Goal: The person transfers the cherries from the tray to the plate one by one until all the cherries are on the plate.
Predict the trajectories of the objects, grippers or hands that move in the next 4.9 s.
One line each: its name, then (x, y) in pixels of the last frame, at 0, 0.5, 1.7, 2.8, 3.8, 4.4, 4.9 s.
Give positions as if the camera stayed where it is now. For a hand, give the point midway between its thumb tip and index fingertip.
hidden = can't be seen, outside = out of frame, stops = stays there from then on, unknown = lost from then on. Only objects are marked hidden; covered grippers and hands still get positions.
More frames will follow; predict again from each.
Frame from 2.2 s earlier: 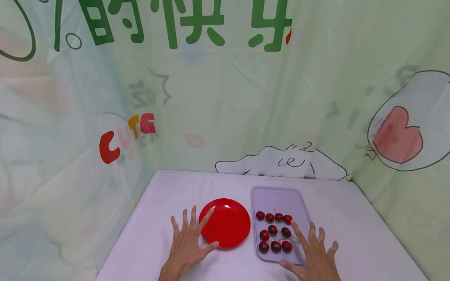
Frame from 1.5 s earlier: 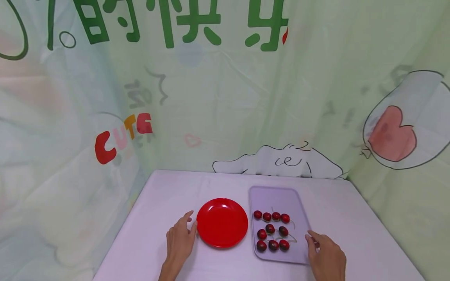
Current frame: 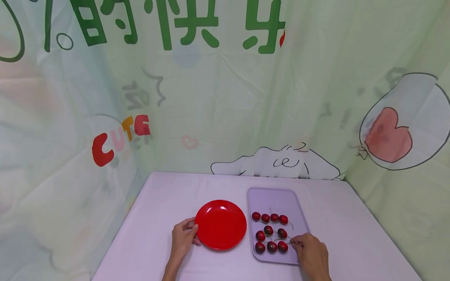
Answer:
pair of red cherries: (283, 240) (281, 240) (281, 241) (283, 240) (277, 235) (274, 234) (270, 235)
right hand: (302, 243) (301, 240) (304, 238) (305, 235) (300, 232) (297, 230) (292, 232)

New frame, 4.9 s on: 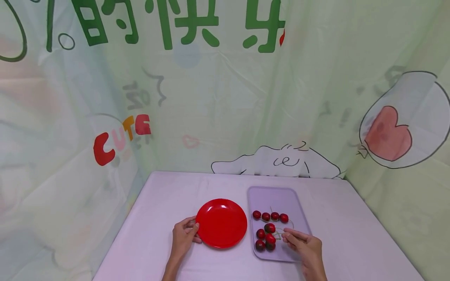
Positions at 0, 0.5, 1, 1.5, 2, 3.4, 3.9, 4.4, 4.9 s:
pair of red cherries: (271, 233) (266, 233) (260, 230) (255, 226) (251, 225) (240, 223) (230, 222) (225, 223) (218, 225)
right hand: (293, 230) (287, 229) (283, 226) (279, 221) (275, 219) (264, 216) (255, 214) (248, 214) (242, 216)

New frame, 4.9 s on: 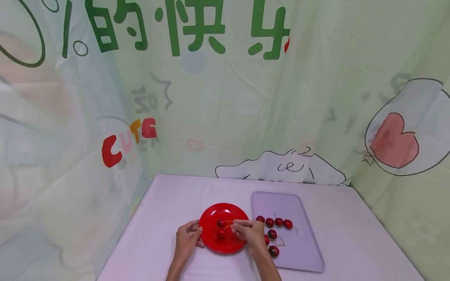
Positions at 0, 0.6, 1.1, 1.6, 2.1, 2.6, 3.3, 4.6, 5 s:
pair of red cherries: (221, 229) (214, 229) stops
right hand: (245, 220) (238, 219) (233, 219) (233, 221) (233, 222) (233, 223) (233, 224) (249, 218) (262, 219)

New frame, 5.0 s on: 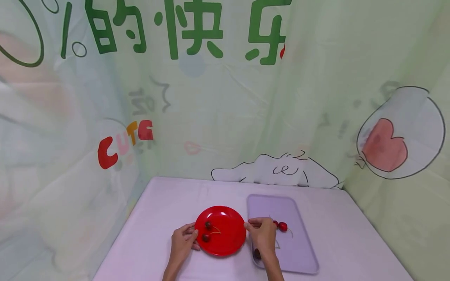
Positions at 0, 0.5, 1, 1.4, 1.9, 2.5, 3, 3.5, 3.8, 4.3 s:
right hand: (257, 221) (274, 225) (288, 228) (291, 237) (288, 240) stops

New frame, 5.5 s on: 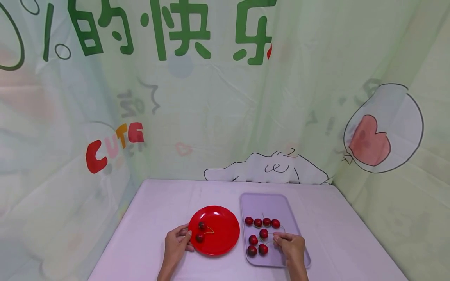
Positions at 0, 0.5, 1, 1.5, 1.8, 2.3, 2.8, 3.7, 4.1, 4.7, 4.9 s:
pair of red cherries: (264, 241) (263, 240) (263, 239) (261, 238) (261, 237) (257, 235) (250, 233) (237, 232) (232, 233) (223, 233) (220, 235)
right hand: (283, 235) (284, 234) (282, 233) (280, 232) (281, 232) (278, 230) (272, 226) (259, 224) (254, 224) (244, 224) (242, 225)

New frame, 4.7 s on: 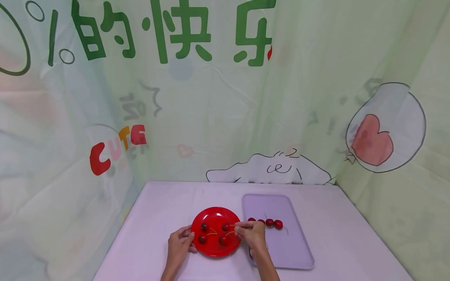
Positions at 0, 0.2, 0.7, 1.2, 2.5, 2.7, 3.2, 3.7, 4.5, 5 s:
pair of red cherries: (225, 234) (222, 236) (220, 235) (220, 236) (215, 234) stops
right hand: (246, 224) (244, 226) (241, 224) (241, 226) (238, 225) (236, 225) (236, 226) (235, 227) (237, 226) (245, 224)

